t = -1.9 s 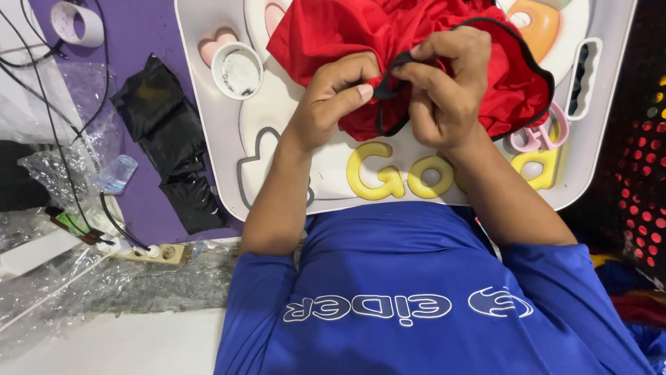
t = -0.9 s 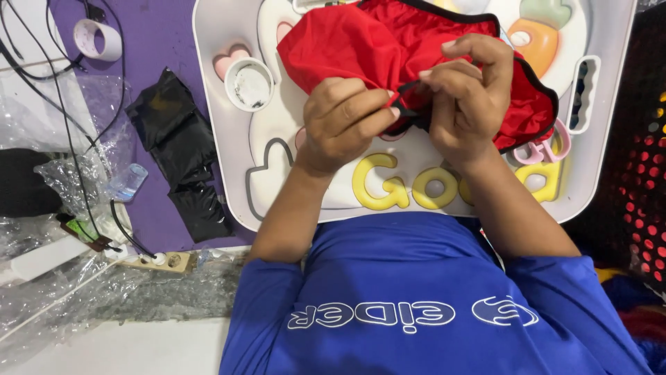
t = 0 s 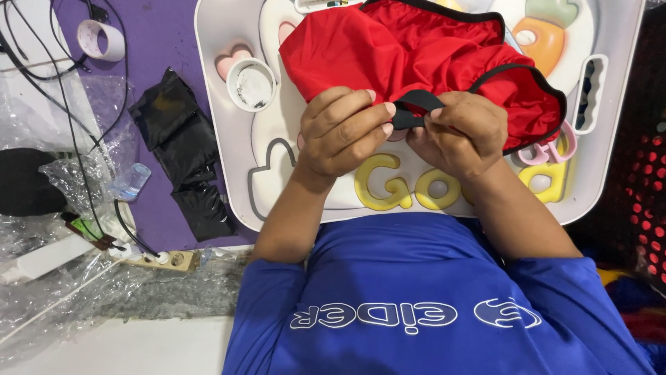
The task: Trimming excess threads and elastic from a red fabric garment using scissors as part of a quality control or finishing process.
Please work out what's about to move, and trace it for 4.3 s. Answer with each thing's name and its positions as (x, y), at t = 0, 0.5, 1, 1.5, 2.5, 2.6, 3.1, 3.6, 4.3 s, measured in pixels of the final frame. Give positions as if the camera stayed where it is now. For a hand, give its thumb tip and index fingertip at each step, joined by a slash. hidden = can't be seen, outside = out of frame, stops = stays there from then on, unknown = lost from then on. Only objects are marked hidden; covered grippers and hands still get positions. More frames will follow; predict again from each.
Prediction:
red fabric garment with black elastic trim: (416, 60) (413, 64) (414, 64) (414, 64) (411, 73) (409, 73) (411, 62) (404, 67) (403, 66)
left hand: (392, 133)/(394, 131) (390, 129)/(388, 131) (388, 132)/(386, 135) (382, 127)/(382, 131) (371, 98)/(382, 88) (371, 100)/(385, 89) (370, 94)/(380, 99) (333, 103)/(332, 131) (334, 91)/(347, 104)
right hand: (418, 128)/(428, 128) (418, 111)/(426, 123) (428, 111)/(434, 124) (423, 119)/(431, 117) (417, 95)/(408, 99) (418, 94)/(409, 98) (432, 85)/(431, 94) (466, 96)/(458, 110) (481, 86)/(461, 87)

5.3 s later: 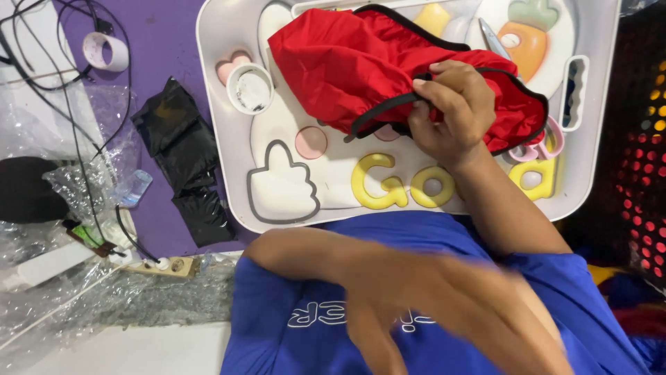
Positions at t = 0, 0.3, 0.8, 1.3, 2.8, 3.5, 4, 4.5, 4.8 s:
red fabric garment with black elastic trim: (395, 75) (395, 71) (395, 67) (393, 67) (384, 64) (384, 74) (386, 68) (400, 67) (396, 96)
left hand: (436, 293)/(486, 262) (459, 298)/(506, 281) (357, 176)/(372, 173) (463, 336)/(482, 330) (309, 81)/(317, 93) (279, 59)/(284, 74) (331, 73)/(322, 61) (353, 92)/(367, 91) (344, 77)/(352, 77)
right hand: (429, 90)/(421, 85) (421, 82)/(426, 77) (421, 74)/(431, 76) (425, 74)/(435, 73) (452, 76)/(449, 86) (475, 47)/(474, 57) (452, 54)/(449, 57) (406, 96)/(420, 86) (454, 61)/(447, 74)

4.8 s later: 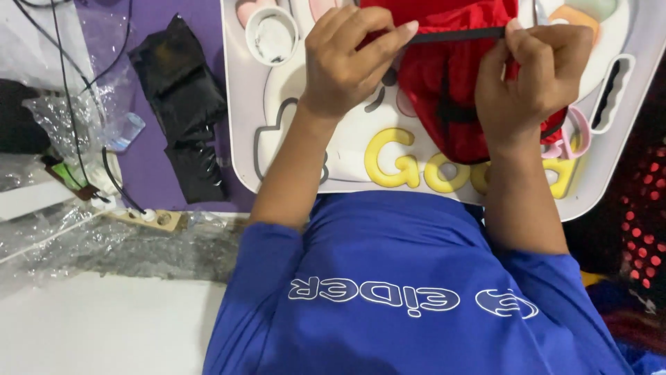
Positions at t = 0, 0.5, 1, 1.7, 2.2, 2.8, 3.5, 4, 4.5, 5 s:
red fabric garment with black elastic trim: (453, 57) (453, 80) (458, 66) (467, 41) (459, 19) (468, 21) (457, 35) (470, 20) (487, 26) (470, 35)
right hand: (526, 29)/(517, 41) (525, 30)/(527, 52) (457, 91)/(457, 64) (348, 128)/(344, 124) (498, 26)/(495, 49) (515, 27)/(511, 16) (513, 21)/(496, 39) (472, 29)/(506, 10) (567, 25)/(558, 58) (514, 48)/(508, 72)

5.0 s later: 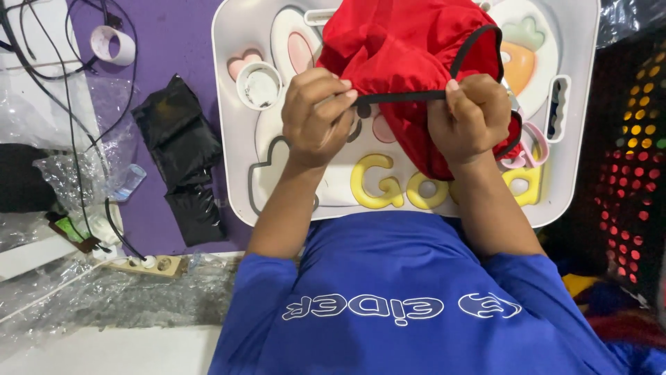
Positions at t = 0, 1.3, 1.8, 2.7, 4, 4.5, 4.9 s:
red fabric garment with black elastic trim: (414, 73) (411, 69) (411, 67) (423, 66) (412, 61) (411, 60) (427, 70)
left hand: (345, 84)/(350, 94) (335, 35)/(326, 74) (316, 37)/(304, 86) (417, 106)/(398, 60) (418, 86)/(422, 92) (419, 88)/(423, 96) (429, 99)/(406, 66)
right hand: (454, 78)/(453, 97) (486, 42)/(478, 58) (485, 61)/(484, 84) (472, 71)/(466, 83) (425, 101)/(435, 98) (420, 103)/(442, 97) (479, 64)/(485, 76)

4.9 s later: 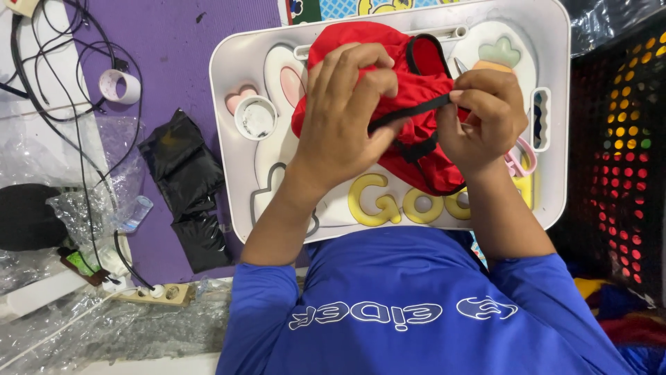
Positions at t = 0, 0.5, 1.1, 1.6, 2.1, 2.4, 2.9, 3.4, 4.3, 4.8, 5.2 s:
red fabric garment with black elastic trim: (406, 96) (395, 94) (393, 92) (392, 102) (388, 100) (393, 101) (384, 101) (375, 101) (374, 103) (388, 108) (406, 83)
left hand: (411, 122)/(385, 95) (289, 78)/(303, 94) (282, 66)/(281, 78) (300, 66)/(303, 89) (326, 68)/(326, 67) (384, 99)/(389, 93) (323, 79)/(314, 115) (302, 81)/(293, 111) (325, 78)/(328, 86) (385, 107)/(397, 93) (355, 93)/(361, 98)
right hand: (454, 87)/(460, 98) (493, 71)/(492, 95) (460, 77)/(465, 78) (466, 63)/(462, 83) (454, 60)/(454, 61) (420, 100)/(441, 79) (476, 95)/(473, 100) (485, 80)/(484, 85) (472, 62)/(467, 66) (417, 101)/(429, 92) (497, 70)/(499, 78)

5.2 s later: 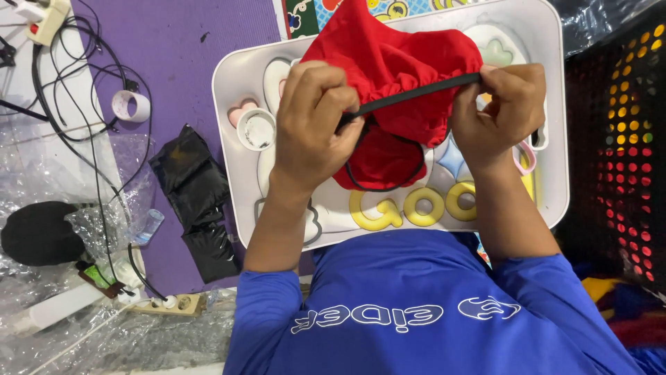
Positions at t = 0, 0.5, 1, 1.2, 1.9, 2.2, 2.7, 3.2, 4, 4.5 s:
red fabric garment with black elastic trim: (393, 89) (386, 76) (380, 76) (378, 79) (372, 96) (377, 117) (376, 118) (372, 120) (383, 117) (377, 114)
left hand: (345, 101)/(348, 106) (298, 91)/(295, 125) (281, 96)/(290, 130) (295, 94)/(299, 123) (325, 97)/(328, 115) (306, 93)/(308, 117) (311, 95)/(309, 121) (344, 107)/(341, 126) (347, 120)/(346, 94) (352, 91)/(342, 105)
right hand: (484, 71)/(485, 79) (516, 82)/(513, 90) (514, 76)/(515, 93) (508, 81)/(509, 90) (457, 83)/(456, 87) (470, 78)/(467, 82) (470, 80)/(465, 83) (438, 84)/(433, 73) (428, 88)/(423, 91) (404, 105)/(407, 99)

